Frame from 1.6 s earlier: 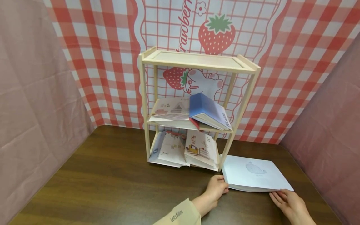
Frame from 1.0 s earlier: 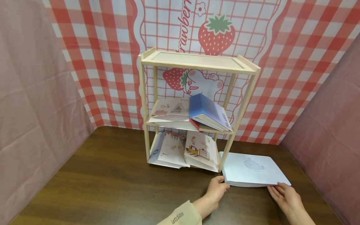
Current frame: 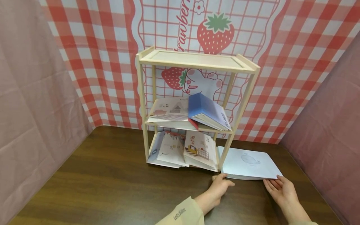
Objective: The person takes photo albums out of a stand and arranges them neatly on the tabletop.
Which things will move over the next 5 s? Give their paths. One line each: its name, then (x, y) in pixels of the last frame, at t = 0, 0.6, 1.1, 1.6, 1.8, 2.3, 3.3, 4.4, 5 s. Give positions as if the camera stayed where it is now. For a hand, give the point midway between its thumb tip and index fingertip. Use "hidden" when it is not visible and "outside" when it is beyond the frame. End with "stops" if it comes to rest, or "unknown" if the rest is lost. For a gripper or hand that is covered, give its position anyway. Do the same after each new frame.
left hand: (234, 179) (234, 176) (235, 176) (236, 176) (237, 176) (236, 177) (238, 179) (237, 179) (232, 171)
right hand: (278, 174) (279, 171) (280, 170) (281, 171) (282, 170) (281, 169) (277, 165) (264, 159) (255, 155)

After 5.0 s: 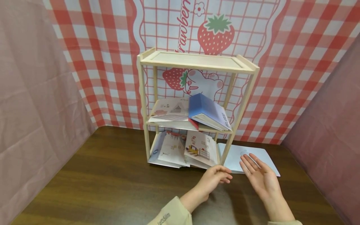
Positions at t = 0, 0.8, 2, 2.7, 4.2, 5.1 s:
left hand: (232, 171) (217, 153) (209, 133) (202, 122) (202, 129) (198, 123)
right hand: (256, 156) (247, 153) (240, 140) (238, 134) (242, 137) (236, 132)

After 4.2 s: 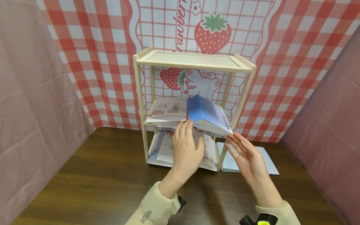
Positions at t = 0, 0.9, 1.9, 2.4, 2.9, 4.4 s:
blue gradient Polaroid album: (208, 116) (208, 117) (209, 119) (209, 120) (209, 121) (209, 123)
left hand: (200, 128) (196, 123) (196, 126) (194, 127) (195, 130) (194, 136)
right hand: (240, 136) (234, 131) (234, 136) (234, 138) (234, 139) (230, 144)

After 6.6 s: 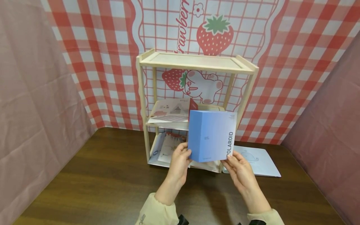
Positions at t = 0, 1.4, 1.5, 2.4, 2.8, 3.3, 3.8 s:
blue gradient Polaroid album: (212, 136) (218, 144) (220, 145) (226, 150) (227, 153) (230, 156) (237, 160)
left hand: (196, 146) (200, 151) (201, 152) (206, 156) (208, 157) (211, 160) (216, 163)
right hand: (229, 152) (233, 160) (234, 161) (240, 167) (242, 167) (244, 170) (248, 172)

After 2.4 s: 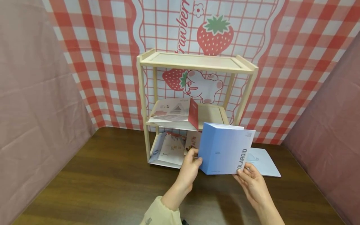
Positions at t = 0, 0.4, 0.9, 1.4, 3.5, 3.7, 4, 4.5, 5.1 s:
blue gradient Polaroid album: (226, 149) (226, 152) (230, 155) (236, 160) (247, 174) (248, 176) (248, 177) (248, 180) (248, 183)
left hand: (206, 155) (208, 157) (211, 159) (216, 163) (229, 177) (230, 179) (230, 180) (231, 182) (229, 184)
right hand: (240, 166) (241, 167) (243, 169) (248, 172) unknown

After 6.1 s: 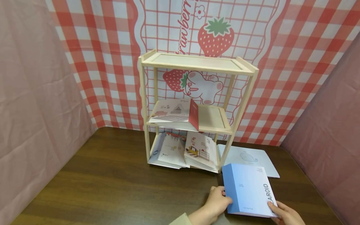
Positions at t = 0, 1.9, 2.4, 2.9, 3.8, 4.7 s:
left hand: (232, 195) (238, 200) (239, 201) (238, 201) (224, 174) (194, 143)

